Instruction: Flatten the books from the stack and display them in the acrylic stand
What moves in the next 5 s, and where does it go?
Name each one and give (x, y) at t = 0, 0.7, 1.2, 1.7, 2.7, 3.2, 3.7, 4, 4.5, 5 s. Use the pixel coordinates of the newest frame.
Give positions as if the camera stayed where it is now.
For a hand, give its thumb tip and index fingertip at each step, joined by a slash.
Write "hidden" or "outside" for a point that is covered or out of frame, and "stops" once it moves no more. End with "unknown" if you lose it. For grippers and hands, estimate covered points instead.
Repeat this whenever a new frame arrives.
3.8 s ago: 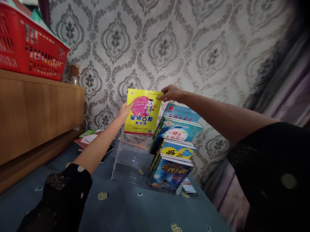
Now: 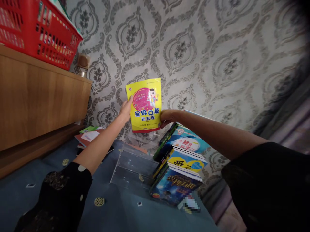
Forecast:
yellow workbook with cartoon cover: (145, 106) (147, 106) (151, 109) (151, 109) (149, 111) (152, 108) (152, 114) (154, 117) stops
left hand: (134, 94)/(137, 98) (136, 95)/(138, 98) (140, 95)/(143, 98) (139, 96)/(142, 98) (135, 98)/(133, 100) (138, 93)/(138, 92) (141, 96)/(141, 99) (146, 99)/(144, 102) (144, 102)/(146, 104) (144, 102)/(147, 106)
right hand: (160, 124)/(154, 121) (157, 122)/(152, 119) (158, 119)/(153, 113) unknown

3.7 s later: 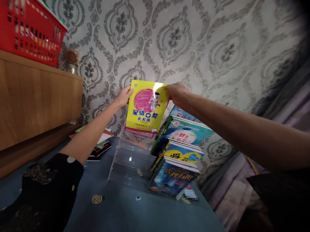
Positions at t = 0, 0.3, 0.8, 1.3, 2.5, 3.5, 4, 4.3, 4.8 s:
yellow workbook with cartoon cover: (147, 108) (148, 111) (147, 113) (148, 113) (150, 114) (155, 113) stops
brown and pale pink book: (100, 137) (100, 137) (100, 137) (100, 137) (100, 137) (94, 138) (88, 150) (75, 218) outside
left hand: (134, 90)/(134, 93) (139, 93)/(137, 96) (137, 96)/(140, 98) (137, 96)/(141, 100) (138, 101)/(140, 110) (97, 149)/(97, 142) (81, 166)/(89, 157) outside/(88, 223) outside/(80, 207)
right hand: (164, 84)/(162, 87) (165, 90)/(163, 91) (164, 96)/(163, 96) (167, 96)/(166, 99) (170, 87)/(172, 103) (158, 204)/(148, 203) (148, 225)/(139, 222) (148, 224)/(138, 228) outside

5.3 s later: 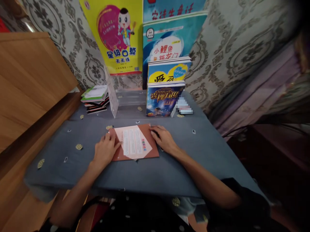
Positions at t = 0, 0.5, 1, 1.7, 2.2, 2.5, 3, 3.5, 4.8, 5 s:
left hand: (119, 142)/(113, 138) (123, 139)/(118, 130) (127, 137)/(124, 129) (138, 136)/(137, 127) (150, 136)/(152, 126) (153, 136)/(155, 126) (153, 135)/(156, 128) (153, 137)/(159, 136) (157, 176)/(162, 155) (155, 176)/(159, 155)
right hand: (152, 132)/(147, 130) (151, 135)/(147, 129) (151, 135)/(148, 130) (151, 135)/(148, 130) (156, 132)/(153, 120) (159, 130)/(157, 116) (159, 131)/(153, 122) (157, 131)/(151, 126) (148, 139)/(149, 128) (149, 139)/(149, 128)

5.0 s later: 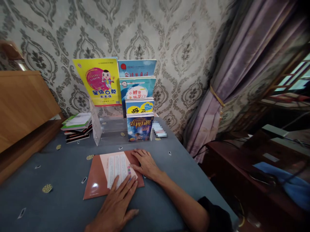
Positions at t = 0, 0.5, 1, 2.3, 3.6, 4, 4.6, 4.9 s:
brown and pale pink book: (115, 173) (115, 172) (116, 172) (116, 172) (119, 165) (120, 161) (121, 172) (121, 170)
left hand: (137, 211)/(139, 183) (125, 207)/(125, 183) (108, 202)/(105, 181) (106, 196)/(106, 183) (104, 169)/(108, 159) (105, 168)/(107, 157) (107, 183)/(107, 175) (109, 174)/(108, 164)
right hand: (130, 165)/(131, 154) (131, 165)/(130, 153) (131, 165)/(129, 156) (90, 173)/(89, 162) unknown

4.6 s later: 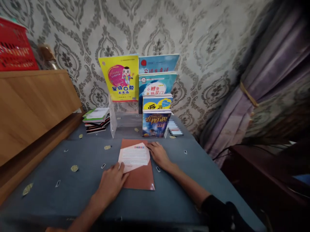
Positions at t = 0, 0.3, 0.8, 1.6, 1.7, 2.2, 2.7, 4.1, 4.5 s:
brown and pale pink book: (136, 163) (136, 162) (133, 162) (134, 164) (136, 165) (135, 165) (137, 167) (140, 165) (153, 170)
left hand: (124, 171)/(124, 165) (125, 164)/(124, 155) (130, 149)/(127, 141) (127, 144)/(127, 141) (127, 144)/(127, 141) (131, 147)/(130, 141) (132, 148)/(130, 142) (133, 148)/(129, 148) unknown

